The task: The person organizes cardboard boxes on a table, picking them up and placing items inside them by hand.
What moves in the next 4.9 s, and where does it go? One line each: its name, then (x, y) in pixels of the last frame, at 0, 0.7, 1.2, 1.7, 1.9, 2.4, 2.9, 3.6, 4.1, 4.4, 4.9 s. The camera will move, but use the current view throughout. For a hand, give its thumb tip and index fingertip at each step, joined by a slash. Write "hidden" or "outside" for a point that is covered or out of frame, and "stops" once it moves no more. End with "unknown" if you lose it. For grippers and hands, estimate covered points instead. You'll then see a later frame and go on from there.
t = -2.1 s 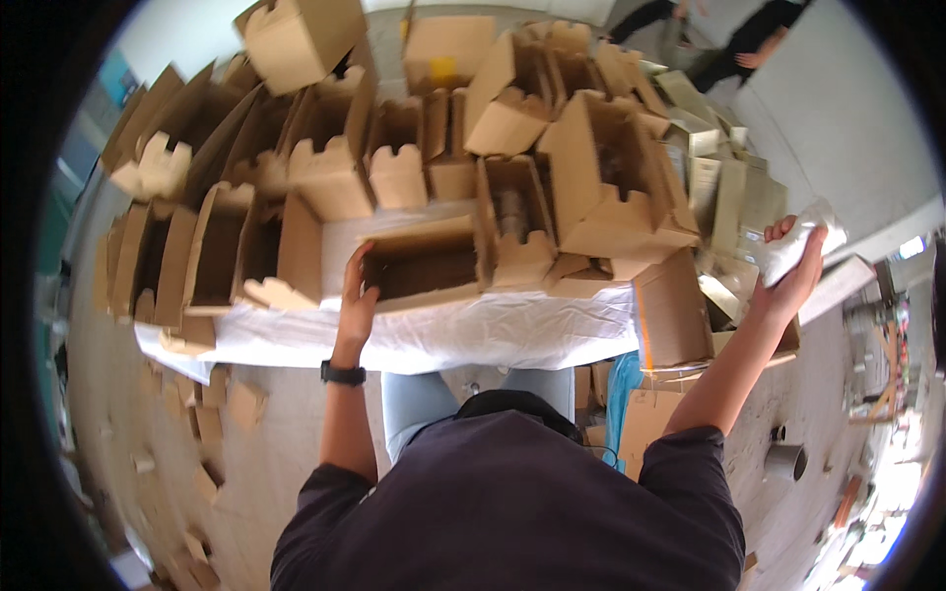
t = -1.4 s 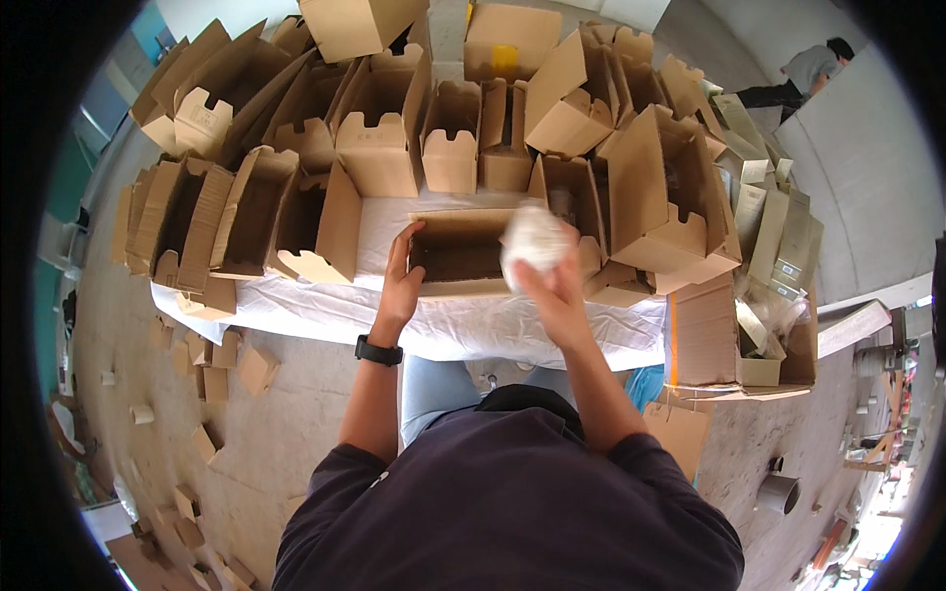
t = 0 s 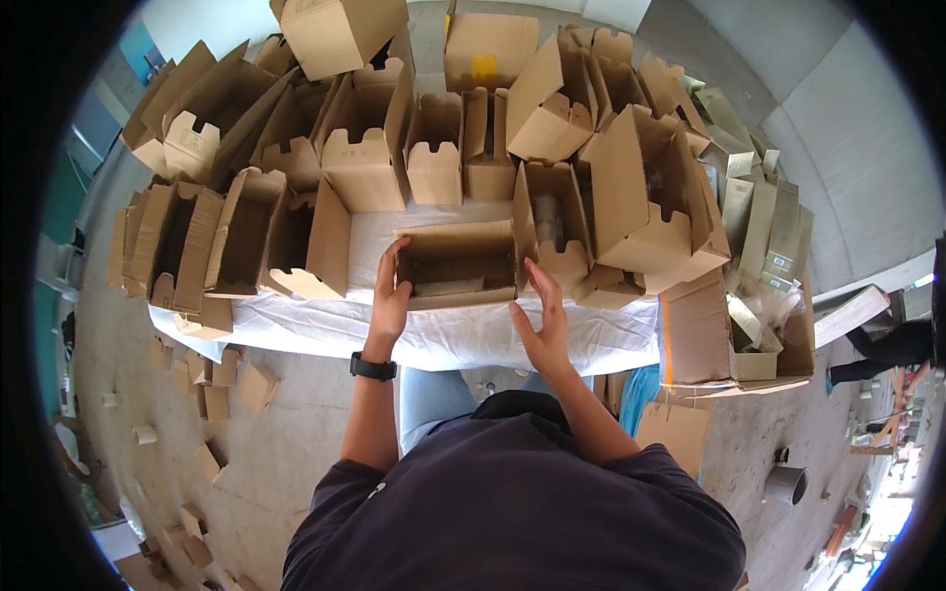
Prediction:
narrow brown cardboard box: (460, 264) (458, 272) (454, 263) (466, 296) (463, 294) (459, 261) (456, 264) (470, 263) (453, 267) (453, 269) (444, 269)
left hand: (404, 289)/(407, 241) (399, 276)/(375, 242) (490, 430)/(486, 407) (469, 459)/(479, 443) (454, 448)/(464, 436) (474, 402)/(475, 387) (398, 328)/(357, 293) (447, 309)/(409, 248) (429, 302)/(403, 254) (429, 309)/(418, 256) (428, 302)/(387, 263)
right hand: (514, 307)/(532, 267) (500, 307)/(513, 265) (500, 292)/(508, 280) (514, 323)/(518, 299) (510, 324)/(516, 301) (502, 292)/(511, 254) (501, 311)/(525, 264) (502, 305)/(528, 257) (487, 307)/(510, 260) (493, 309)/(511, 260) (495, 288)/(511, 238)

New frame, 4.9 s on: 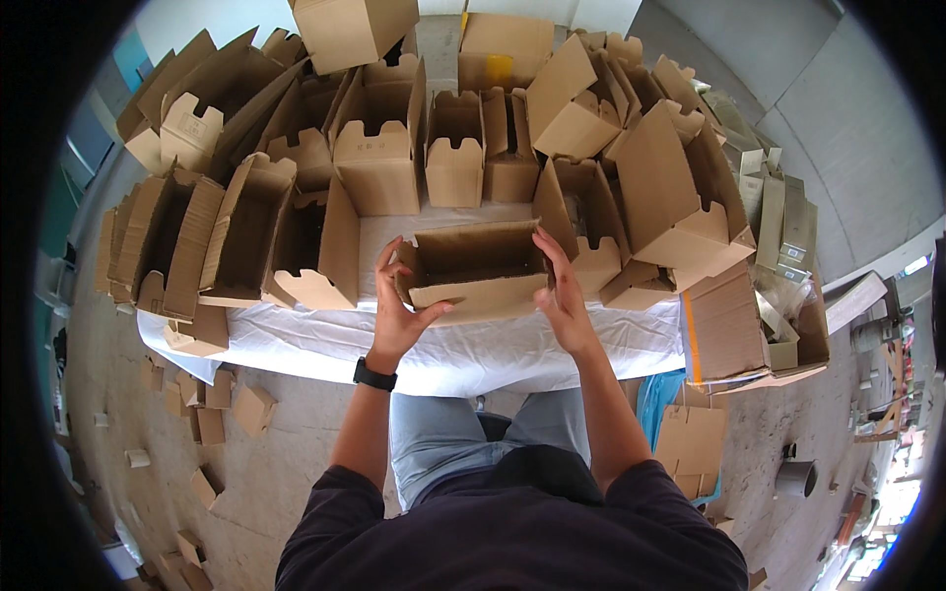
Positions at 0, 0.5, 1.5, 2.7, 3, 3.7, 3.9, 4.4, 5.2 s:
left hand: (453, 308)/(408, 265) (455, 319)/(406, 264) (423, 283)/(409, 262) (439, 318)/(408, 260) (438, 320)/(406, 261) (441, 314)/(404, 254) (442, 314)/(405, 254) (441, 314)/(403, 256) (444, 337)/(412, 258)
right hand: (532, 288)/(545, 235) (545, 260)/(551, 221) (513, 288)/(526, 264) (538, 263)/(546, 219) (521, 270)/(541, 215) (535, 269)/(537, 206) (533, 267)/(531, 219) (556, 285)/(533, 252) (526, 304)/(534, 256)

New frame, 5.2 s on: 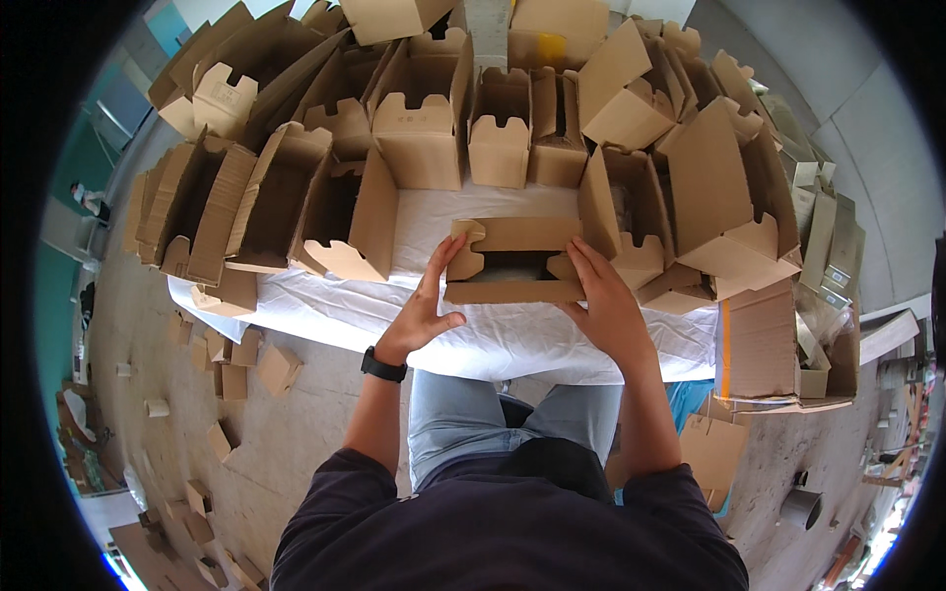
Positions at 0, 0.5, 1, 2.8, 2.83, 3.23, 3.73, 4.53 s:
narrow brown cardboard box: (513, 260) (517, 260) (520, 255) (488, 238) (489, 238) (496, 234) (503, 228) (504, 231)
left hand: (472, 321)/(447, 236) (477, 273)/(451, 235) (481, 290)/(436, 239) (477, 277)/(420, 225) (477, 277)/(421, 224) (456, 268)/(417, 223) (460, 272)/(439, 242) (457, 268)/(439, 243)
right hand: (561, 294)/(574, 246) (558, 259)/(591, 223) (561, 288)/(600, 245) (534, 286)/(511, 263) (535, 287)/(512, 261) (519, 315)/(553, 256) (544, 278)/(528, 231) (539, 288)/(566, 205)

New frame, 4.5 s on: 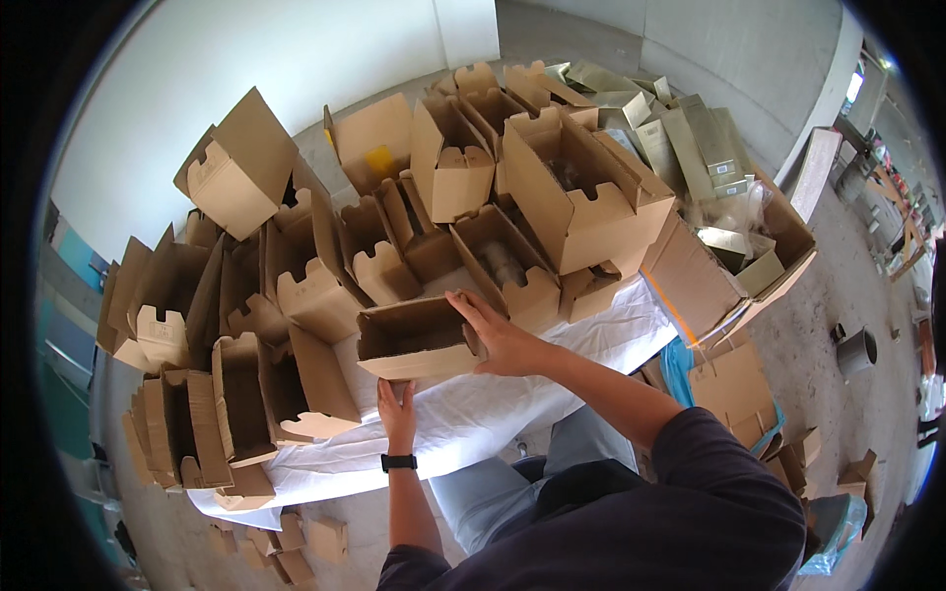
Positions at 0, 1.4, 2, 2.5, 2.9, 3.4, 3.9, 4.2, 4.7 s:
narrow brown cardboard box: (418, 338) (505, 63) stops
brown cardboard box with creased flap: (186, 428) (186, 428) (186, 428) (186, 428) (184, 451) (160, 419) (377, 389) (451, 377) (445, 363)
left hand: (412, 383)/(387, 371) (417, 382)/(397, 363) (422, 378)/(400, 363) (433, 375)/(419, 360) (431, 376)/(410, 357) (430, 374)/(408, 356) (401, 404)/(390, 388) (391, 415)/(385, 392) (424, 400)/(390, 376)
right hand: (473, 365)/(450, 291) (500, 79)/(533, 26) (487, 62)/(525, 24) (280, 416)/(256, 388) (180, 419)/(179, 418) (122, 340)/(126, 349) (399, 322)/(397, 318) (456, 342)/(455, 339) (483, 325)/(474, 307)

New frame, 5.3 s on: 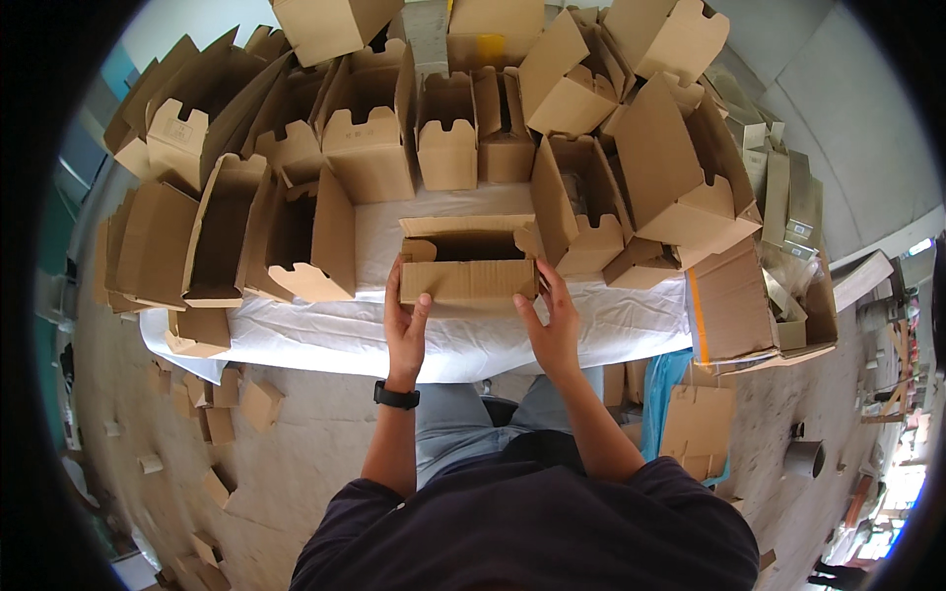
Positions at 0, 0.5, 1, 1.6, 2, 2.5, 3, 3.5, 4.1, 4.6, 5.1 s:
brown cardboard box with creased flap: (469, 262) (472, 278) (471, 282) (474, 279) (487, 274) (490, 284) (471, 283) (478, 282) (477, 272) (475, 262) (479, 261)
left hand: (428, 296)/(402, 260) (424, 313)/(426, 315) (418, 317)/(433, 314) (392, 298)/(416, 293) (449, 306)/(431, 253) (447, 295)/(426, 252) (388, 286)/(375, 249) (412, 290)/(403, 258) (455, 327)/(427, 237) (456, 314)/(418, 225) (458, 315)/(422, 228)
right hand: (517, 299)/(541, 260) (540, 290)/(548, 259) (499, 298)/(500, 283) (551, 281)/(556, 263) (551, 282)/(555, 266) (539, 296)/(547, 269) (538, 278)/(545, 254) (542, 278)/(549, 260) (542, 273)/(548, 264) (667, 373)/(658, 271) (798, 566)/outside

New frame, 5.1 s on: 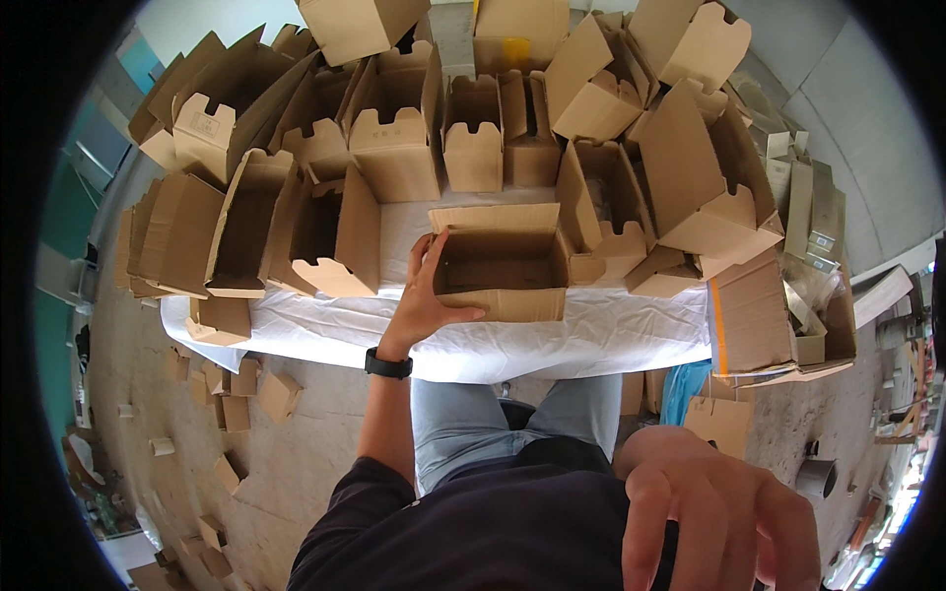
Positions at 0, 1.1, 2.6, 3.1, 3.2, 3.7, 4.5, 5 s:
clear zip bag with small white part: hidden (815, 287) (812, 281) (857, 285) (866, 268) (593, 300) (590, 308) (596, 310)
right hand: (791, 586)/outside (792, 305)/(801, 295) (809, 284)/(815, 290) (867, 282)/(865, 299) (878, 276)/(873, 276) (588, 313)/(597, 285) (591, 321)/(594, 308) (590, 326)/(601, 300)

